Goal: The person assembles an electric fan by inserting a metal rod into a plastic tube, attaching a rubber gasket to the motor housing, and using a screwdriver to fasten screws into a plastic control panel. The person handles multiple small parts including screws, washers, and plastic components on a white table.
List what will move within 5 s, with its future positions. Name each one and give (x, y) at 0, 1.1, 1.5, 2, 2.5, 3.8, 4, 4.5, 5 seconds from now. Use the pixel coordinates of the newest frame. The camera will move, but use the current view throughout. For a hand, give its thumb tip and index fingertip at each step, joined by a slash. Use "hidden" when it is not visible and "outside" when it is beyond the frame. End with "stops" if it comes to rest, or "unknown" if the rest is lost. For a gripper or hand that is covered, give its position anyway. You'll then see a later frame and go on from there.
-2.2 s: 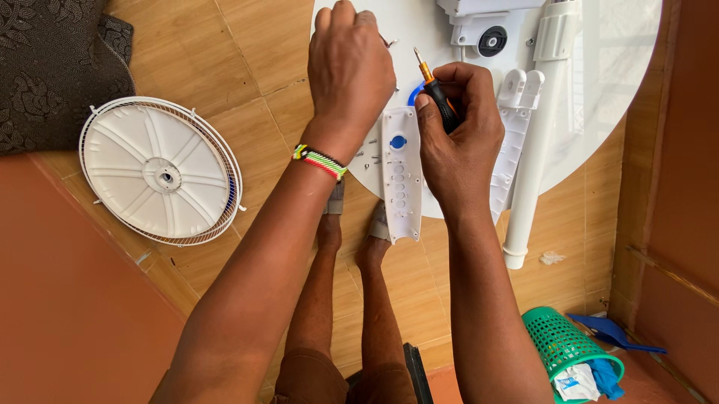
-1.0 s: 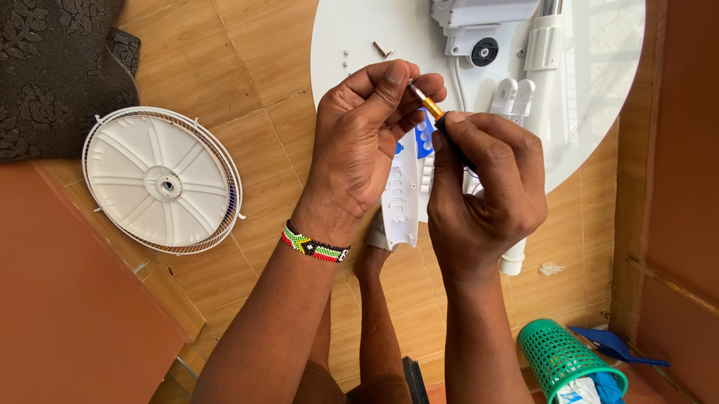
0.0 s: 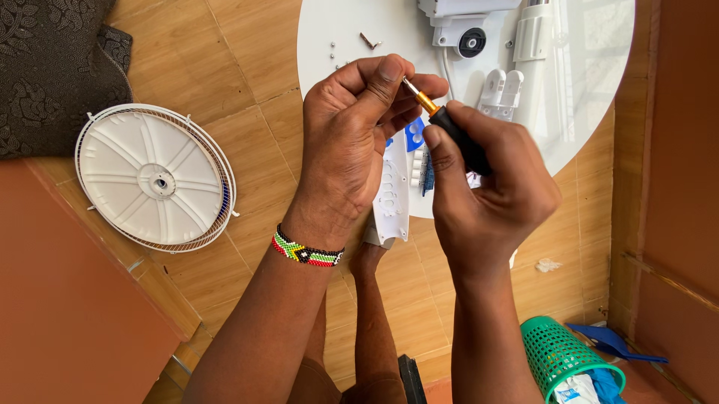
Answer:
black and orange screwdriver: (447, 125) (445, 115) (443, 124) (497, 165) (496, 165) (492, 142) (479, 150) (436, 165) (434, 173)
tiny silver screw: (403, 79) (422, 67) (419, 74) (448, 100) (448, 107) (453, 101) (434, 118) (397, 154) (399, 161)
small green circuit board: (368, 42) (380, 42) (382, 42) (435, 74) (453, 87) (453, 100) (433, 116) (397, 152) (400, 160)
white control panel cover with button holes: (392, 183) (392, 183) (392, 183) (392, 183) (392, 183) (392, 183) (392, 183) (393, 174) (404, 174)
left hand: (392, 64)/(408, 78) (346, 43)/(364, 43) (363, 39)/(366, 41) (428, 90)/(428, 80) (439, 103)/(447, 87) (449, 132)/(436, 73) (386, 140)/(373, 112) (385, 165)/(365, 167) (390, 166)/(376, 173)
right hand: (437, 121)/(453, 112) (451, 123)/(437, 133) (442, 125)/(437, 128) (497, 179)/(520, 177) (495, 180)/(520, 175) (528, 143)/(498, 141) (502, 152)/(486, 149) (438, 172)/(445, 159) (439, 178)/(440, 168)

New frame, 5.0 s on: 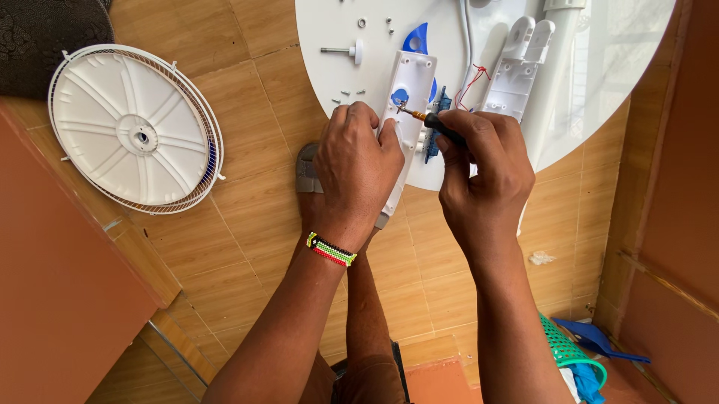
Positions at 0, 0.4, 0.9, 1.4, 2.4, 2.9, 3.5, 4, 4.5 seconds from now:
black and orange screwdriver: (438, 125) (449, 125) (450, 124) (457, 122) (472, 127) (464, 114) (470, 124) (482, 124) (482, 121)
tiny silver screw: (400, 108) (411, 105) (406, 102) (413, 99) (432, 92) (439, 84) (452, 74) stops
small green circuit board: (401, 105) (412, 103) (406, 101) (414, 99) (434, 89) (440, 84) (450, 74) (456, 64) (461, 67)
white control panel cover with button holes: (404, 128) (414, 120) (412, 113) (423, 108) (441, 103) (451, 94) (463, 86) (483, 73) (508, 67)
left hand: (391, 121)/(374, 127) (395, 119)/(377, 120) (390, 118)/(377, 117) (402, 108)/(385, 102) (427, 99)/(406, 98) (432, 93)/(410, 97) (438, 86)/(417, 90) (445, 78)/(423, 81) (448, 78)/(428, 75)
right hand: (444, 132)/(447, 118) (454, 135)/(457, 124) (458, 136)/(460, 127) (466, 135)/(468, 125) (467, 137)/(493, 124) (467, 126)/(485, 88) (450, 132)/(487, 127) (511, 130)/(511, 154) (499, 139)/(506, 161)

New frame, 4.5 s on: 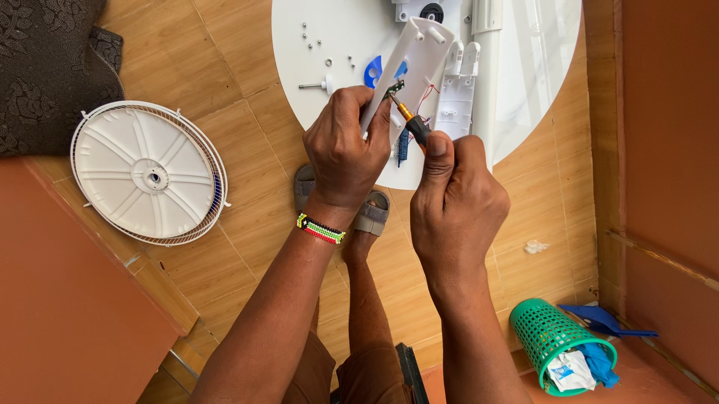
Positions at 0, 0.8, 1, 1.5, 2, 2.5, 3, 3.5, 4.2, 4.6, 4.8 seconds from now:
black and orange screwdriver: (418, 128) (415, 135) (411, 129) (404, 129) (406, 119) (403, 116) (402, 116) (396, 121) (396, 120) (392, 124) (382, 122)
tiny silver screw: (391, 93) (381, 89) (381, 86) (377, 82) (371, 78) (371, 79) (371, 78) (366, 78) (373, 79) hidden hidden
small green circuit board: (395, 88) (388, 84) (385, 80) (383, 75) (378, 71) (379, 74) (381, 74) (378, 73) (380, 74) (345, 89) (315, 84)
white control panel cover with button holes: (399, 92) (392, 92) (391, 88) (390, 86) (387, 81) (386, 85) (387, 86) (382, 86) (384, 85) (355, 110) (332, 114)
left hand: (389, 97)/(370, 97) (383, 93)/(363, 95) (381, 89)/(361, 93) (380, 85)/(358, 89) (375, 77)/(353, 81) (377, 83)/(356, 91) (375, 82)/(355, 91) (371, 81)/(349, 89) (373, 82)/(353, 94) (350, 94)/(325, 103) (325, 88)/(305, 97)
right hand: (433, 141)/(444, 157) (404, 140)/(444, 136) (416, 129)/(434, 159) (402, 135)/(424, 142) (400, 121)/(424, 134) (396, 123)/(424, 121) (388, 121)/(423, 109) (383, 127)/(417, 124) (386, 126)/(405, 129) (380, 131)/(394, 132) (366, 130)/(379, 123)

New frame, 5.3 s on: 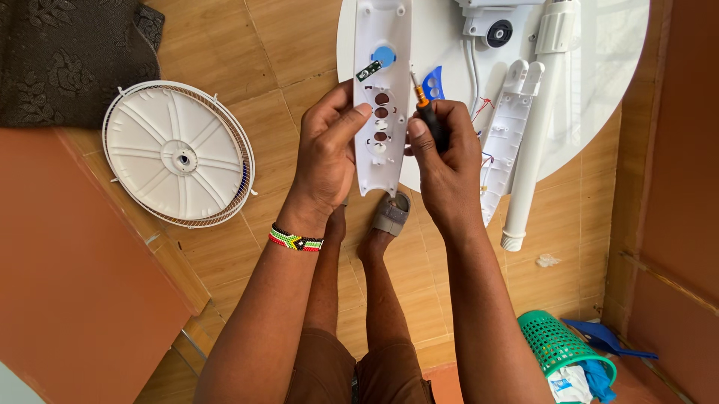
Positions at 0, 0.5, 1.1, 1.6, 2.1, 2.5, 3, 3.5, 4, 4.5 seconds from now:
black and orange screwdriver: (427, 114) (479, 122) (464, 135) (434, 114) (496, 122) (511, 184) (526, 171) (519, 163) (502, 176) (488, 175)
small green circuit board: (368, 71) (361, 71) (388, 69) (363, 69) (399, 61) hidden hidden hidden hidden hidden
white control panel cover with button holes: (382, 97) (376, 99) (399, 100) (373, 102) (401, 102) (424, 102) (446, 107) (458, 110) (457, 105) (448, 101)
curved blue trim plate with holes: (434, 86) (434, 86) (434, 86) (427, 88) (471, 83) (495, 133) (491, 138) (488, 137) (488, 127) (482, 122)
left hand: (364, 107)/(381, 80) (357, 109)/(373, 81) (380, 112)/(390, 87) (378, 102)/(386, 105) (410, 121)/(399, 84) (400, 119)/(447, 92) (422, 120)/(456, 103) (455, 130)/(473, 110) (462, 122)/(473, 97) (458, 117)/(463, 107)
right hand: (414, 122)/(421, 118) (461, 133)/(470, 117) (417, 122)/(426, 105) (418, 112)/(439, 93) (450, 101)/(475, 81) (460, 152)/(489, 132) (472, 142)/(488, 130) (469, 136)/(485, 127) (450, 158)/(486, 121) (433, 166)/(476, 118)

